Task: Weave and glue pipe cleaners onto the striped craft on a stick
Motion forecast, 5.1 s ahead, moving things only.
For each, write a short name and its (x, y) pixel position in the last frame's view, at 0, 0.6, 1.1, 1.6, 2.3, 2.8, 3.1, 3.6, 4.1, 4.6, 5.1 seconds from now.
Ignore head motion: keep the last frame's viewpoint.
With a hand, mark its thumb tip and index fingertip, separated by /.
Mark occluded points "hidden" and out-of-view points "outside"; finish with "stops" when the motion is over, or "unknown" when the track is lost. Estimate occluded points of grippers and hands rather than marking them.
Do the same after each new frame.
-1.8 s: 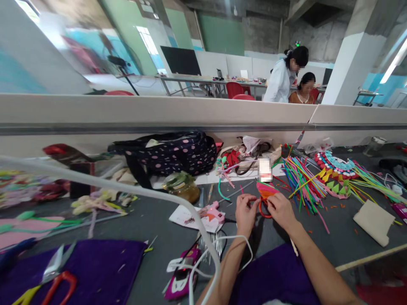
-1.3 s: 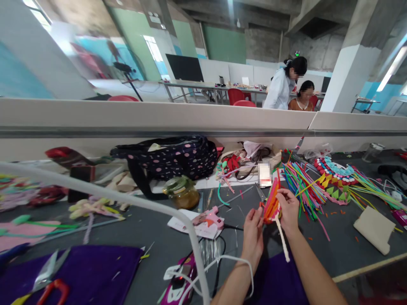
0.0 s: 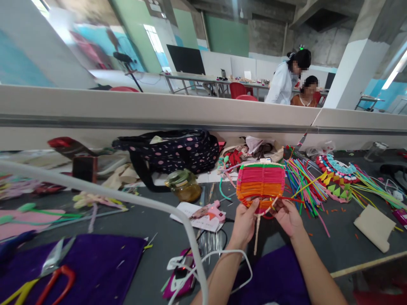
striped pipe cleaner fan on a stick: (261, 186) (265, 187) (264, 186) (263, 187) (256, 190) (256, 193) (254, 192) (269, 181) (249, 185) (254, 187) (257, 186)
left hand: (262, 199)/(261, 195) (264, 200)/(265, 196) (263, 201)/(264, 196) (265, 205)/(265, 197) (260, 201)/(257, 198) (261, 204)/(258, 199) (258, 203)/(255, 198) (264, 194)/(261, 190) (253, 195)/(256, 188) (250, 197)/(257, 192) (258, 200)/(255, 192)
right hand: (282, 200)/(282, 200) (280, 199)/(279, 200) (277, 199)/(277, 198) (276, 198)/(278, 201) (276, 199)/(275, 200) (274, 199)/(273, 202) (275, 198)/(273, 198) (280, 192)/(280, 193) (258, 208)/(251, 204) (270, 196)/(274, 187) (272, 196)/(280, 183)

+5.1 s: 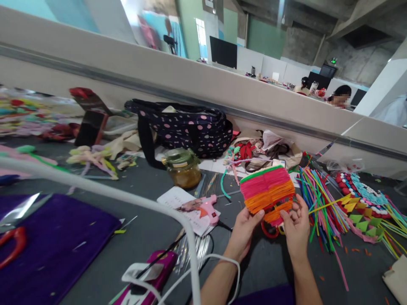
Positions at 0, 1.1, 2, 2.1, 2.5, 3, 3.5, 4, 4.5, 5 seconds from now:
left hand: (267, 212)/(264, 199) (262, 209)/(261, 204) (268, 216)/(270, 205) (271, 219)/(270, 206) (269, 215)/(271, 210) (268, 212)/(267, 207) (271, 214)/(269, 205) (267, 211)/(264, 205) stops
right hand: (284, 211)/(296, 196) (276, 215)/(282, 203) (280, 211)/(279, 212) (281, 211)/(279, 212) (283, 211)/(281, 211) (281, 212)/(279, 212) (281, 212)/(279, 212) (277, 214)/(275, 212) (281, 212)/(279, 212) (283, 211)/(281, 210)

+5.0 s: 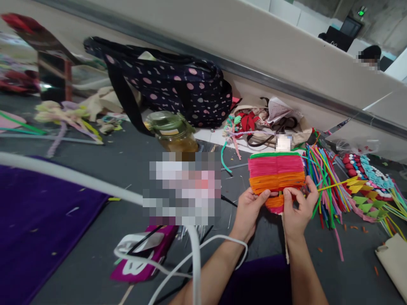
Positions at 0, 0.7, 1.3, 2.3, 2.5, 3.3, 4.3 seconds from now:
striped pipe cleaner fan on a stick: (277, 177) (276, 177) (269, 178) (268, 178) (269, 178) (269, 179) (271, 175)
left hand: (272, 191)/(270, 185) (273, 192)/(269, 183) (271, 192)/(265, 185) (264, 188)/(266, 184) (265, 189)/(268, 186) (270, 190)/(267, 184) (272, 192)/(261, 177)
right hand: (289, 192)/(286, 190) (288, 192)/(285, 191) (279, 194)/(278, 193) (275, 197)/(273, 194) (276, 196)/(274, 195) (282, 196)/(282, 193) (283, 192)/(287, 188)

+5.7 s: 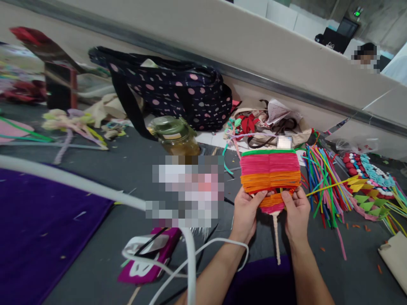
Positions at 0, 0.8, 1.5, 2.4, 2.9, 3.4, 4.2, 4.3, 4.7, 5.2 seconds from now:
striped pipe cleaner fan on a stick: (271, 175) (271, 176) (274, 179) (278, 178) (265, 169) (285, 157) (252, 170) (252, 170) (252, 172) (270, 182)
left hand: (269, 190)/(260, 182) (269, 190)/(260, 184) (275, 195)/(267, 186) (261, 183)/(265, 181) (257, 182)/(259, 178) (257, 185)/(255, 183) (257, 185)/(254, 181) (257, 185)/(254, 181) (262, 188)/(256, 178) (275, 198)/(274, 188)
right hand: (284, 193)/(286, 190) (278, 194)/(285, 183) (277, 192)/(284, 182) (293, 186)/(290, 178) (280, 197)/(293, 175) (288, 190)/(284, 187) (258, 204)/(256, 200) (257, 205)/(255, 200) (279, 196)/(281, 189) (283, 196)/(275, 195)

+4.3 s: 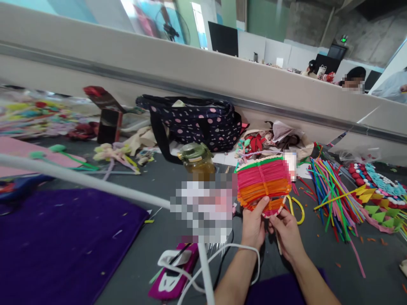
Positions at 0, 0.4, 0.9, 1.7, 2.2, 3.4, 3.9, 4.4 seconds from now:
striped pipe cleaner fan on a stick: (263, 184) (263, 186) (280, 194) (275, 190) (302, 239) (290, 229) stops
left hand: (269, 197)/(266, 194) (273, 199)/(268, 191) (286, 209)/(284, 200) (282, 205)/(275, 192) (280, 200)/(291, 201) (290, 221)/(291, 202) stops
right hand: (271, 216)/(268, 212) (289, 207)/(290, 200) (293, 206)/(285, 206) (298, 201)/(295, 204) (315, 209)/(313, 202) (301, 208)/(297, 212) (300, 210)/(297, 213) (298, 210)/(296, 212)

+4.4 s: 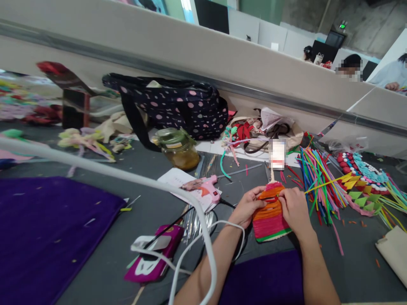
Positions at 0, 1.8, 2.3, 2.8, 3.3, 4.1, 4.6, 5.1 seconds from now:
striped pipe cleaner fan on a stick: (272, 214) (283, 219) (275, 215) (271, 204) (275, 213) (277, 208) (277, 209) (273, 209)
orange pipe cleaner: hidden hidden (296, 193) (310, 190) (280, 187) (278, 192) (275, 190) (269, 193)
left hand: (271, 207)/(272, 190) (270, 207)/(273, 190) (268, 204)/(269, 189) (264, 199)/(263, 184) (270, 198)/(273, 190) (269, 196)/(272, 188) (270, 198)/(272, 192) (267, 197)/(267, 199)

